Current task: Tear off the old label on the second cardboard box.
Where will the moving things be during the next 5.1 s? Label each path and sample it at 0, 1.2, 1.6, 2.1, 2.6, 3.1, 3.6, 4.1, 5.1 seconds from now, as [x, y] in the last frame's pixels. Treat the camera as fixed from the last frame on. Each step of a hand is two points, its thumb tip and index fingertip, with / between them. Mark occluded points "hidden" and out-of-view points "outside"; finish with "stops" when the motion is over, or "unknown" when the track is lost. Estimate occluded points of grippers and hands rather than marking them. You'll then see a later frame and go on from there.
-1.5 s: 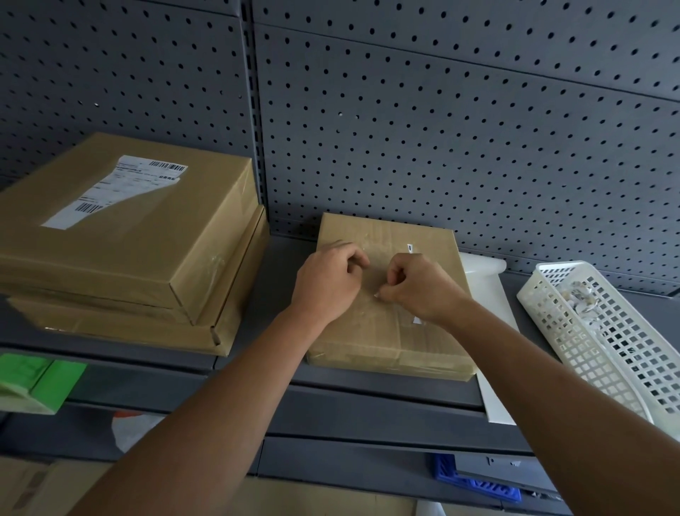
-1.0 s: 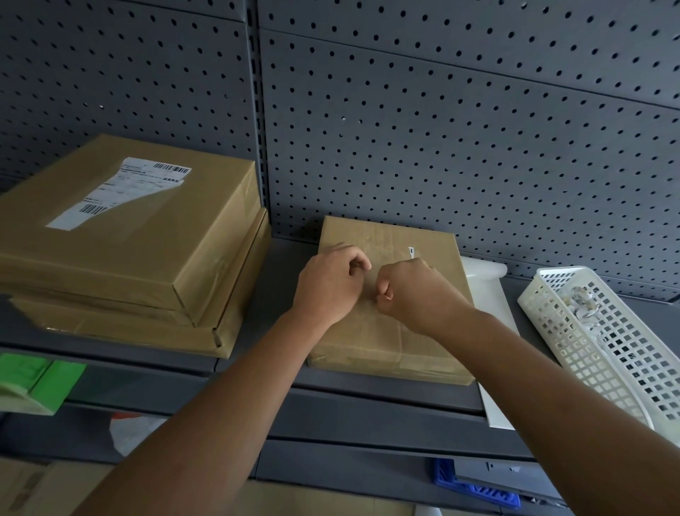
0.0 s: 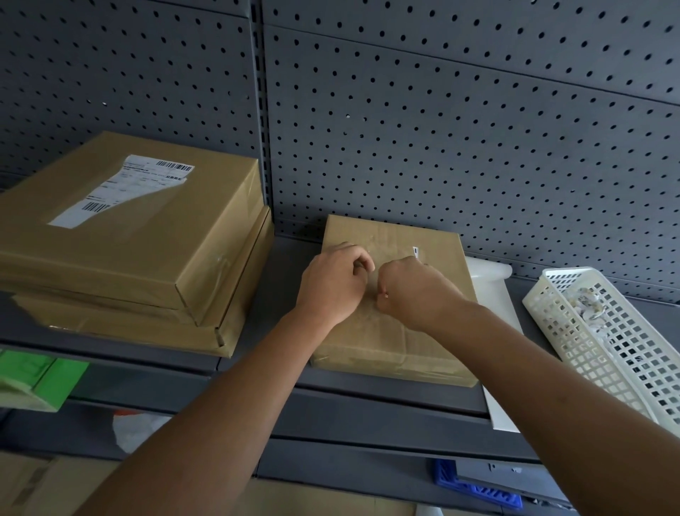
left hand: [353, 265]/[372, 271] [351, 266]/[372, 271] [363, 262]/[373, 267] stops
right hand: [380, 293]/[388, 294] [432, 246]/[432, 254] [457, 244]/[444, 243] [433, 243]/[414, 251] [435, 243]/[416, 252] [433, 242]/[416, 253] [437, 242]/[423, 248] [421, 246]/[418, 253] [422, 252]/[422, 253]

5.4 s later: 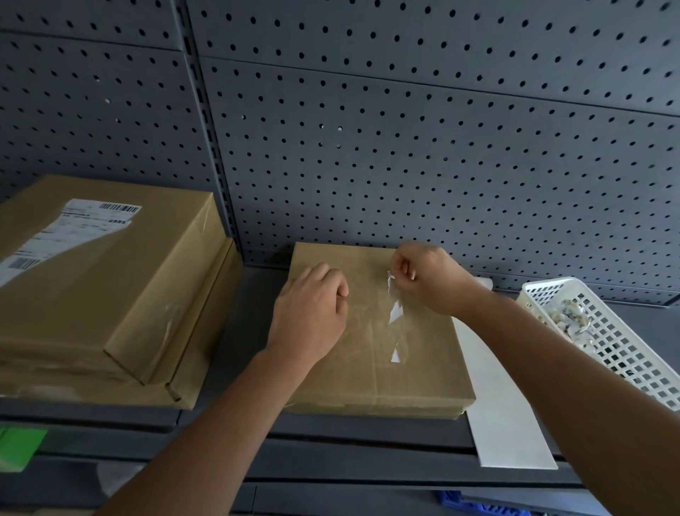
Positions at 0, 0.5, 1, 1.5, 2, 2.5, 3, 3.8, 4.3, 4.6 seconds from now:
right hand: [401, 273]/[400, 276] [398, 275]/[395, 281] [417, 293]/[409, 293] [414, 294]/[400, 297] [416, 294]/[404, 297] [418, 294]/[406, 296] [416, 292]/[403, 294] [416, 292]/[402, 294] [417, 295]/[405, 295] [405, 301]/[402, 302]

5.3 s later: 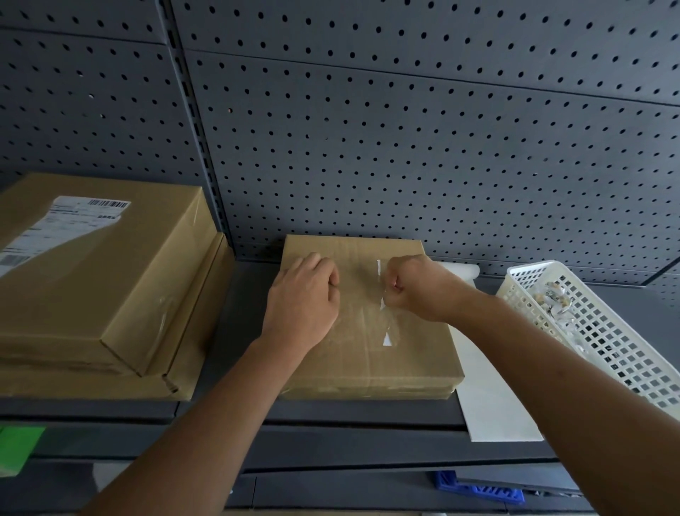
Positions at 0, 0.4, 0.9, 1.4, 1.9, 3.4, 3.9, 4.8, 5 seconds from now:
white label scrap: [382, 303] [386, 301] [385, 300] [384, 303] [383, 301] [384, 305] [412, 289] hidden hidden
right hand: [394, 292]/[401, 293] [395, 288]/[393, 294] [397, 293]/[401, 295] [394, 289]/[391, 295] [387, 298]/[394, 296] [392, 299]/[391, 304] [418, 291]/[420, 291] [383, 345]/[394, 340] [382, 348]/[395, 341]

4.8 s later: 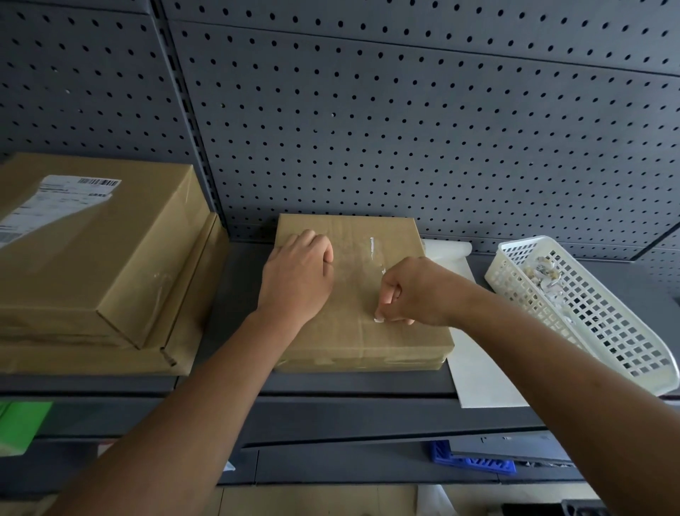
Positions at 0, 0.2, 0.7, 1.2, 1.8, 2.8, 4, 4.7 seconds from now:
left hand: [316, 260]/[326, 263] [318, 259]/[327, 262] [317, 260]/[326, 263] [318, 259]/[325, 264] [315, 260]/[325, 263] [316, 259]/[325, 263] [355, 256]/[357, 255] [362, 261]/[374, 257]
right hand: [376, 318]/[386, 312] [374, 320]/[387, 313] [379, 316]/[392, 310] [379, 318]/[391, 311] [390, 310]/[382, 309] [393, 284]/[400, 286] [564, 271]/[553, 279] [560, 299]/[555, 310]

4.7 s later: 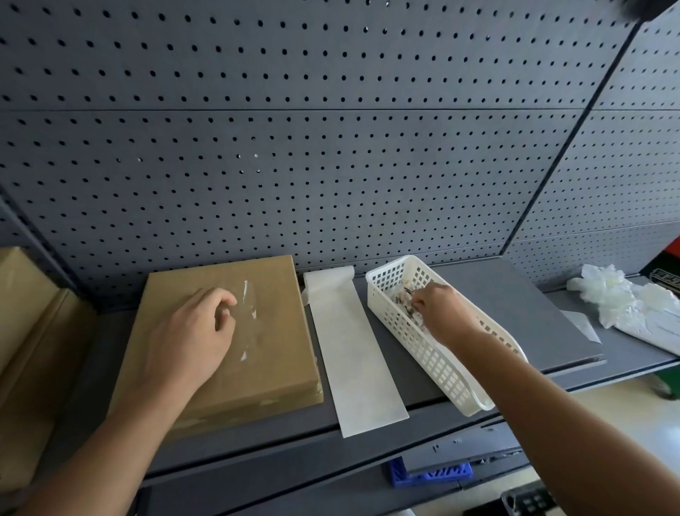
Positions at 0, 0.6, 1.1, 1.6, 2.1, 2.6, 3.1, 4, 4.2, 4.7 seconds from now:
left hand: [221, 312]/[232, 306] [216, 311]/[228, 306] [215, 315]/[228, 310] [207, 318]/[219, 312] [199, 319]/[211, 311] [186, 322]/[197, 306] [180, 322]/[191, 309] [182, 326]/[190, 317] stops
right hand: [431, 306]/[425, 318] [444, 290]/[436, 303] [442, 300]/[435, 309] [432, 321]/[425, 327] [433, 304]/[429, 316] [300, 274]/[294, 278] [256, 271]/[244, 283] [255, 274]/[246, 288] stops

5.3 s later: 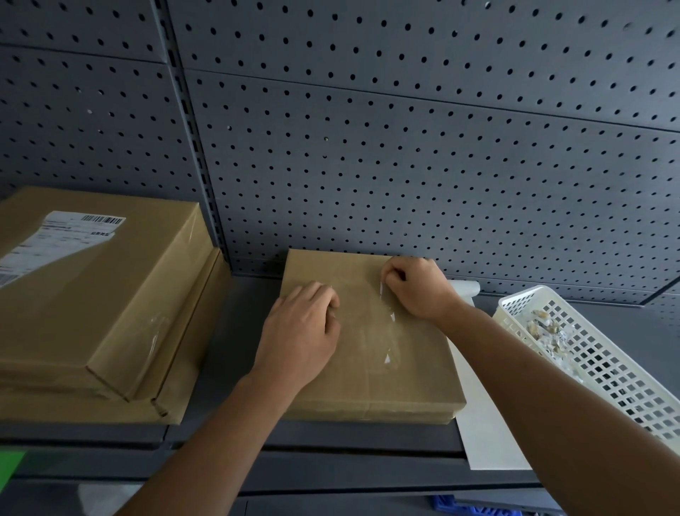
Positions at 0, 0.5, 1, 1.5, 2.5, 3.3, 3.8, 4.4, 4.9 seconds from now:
left hand: [329, 310]/[336, 306] [330, 308]/[337, 308] [329, 309]/[336, 308] [329, 308]/[335, 307] [329, 309]/[336, 309] [329, 310]/[331, 309] [359, 308]/[361, 304] [394, 307]/[402, 305] [377, 317]/[385, 310]
right hand: [398, 274]/[386, 287] [395, 276]/[389, 285] [394, 278]/[396, 282] [388, 274]/[393, 283] [385, 279]/[390, 282] [551, 304]/[547, 308] [565, 338]/[558, 352] [581, 310]/[586, 323] [460, 304]/[450, 288]

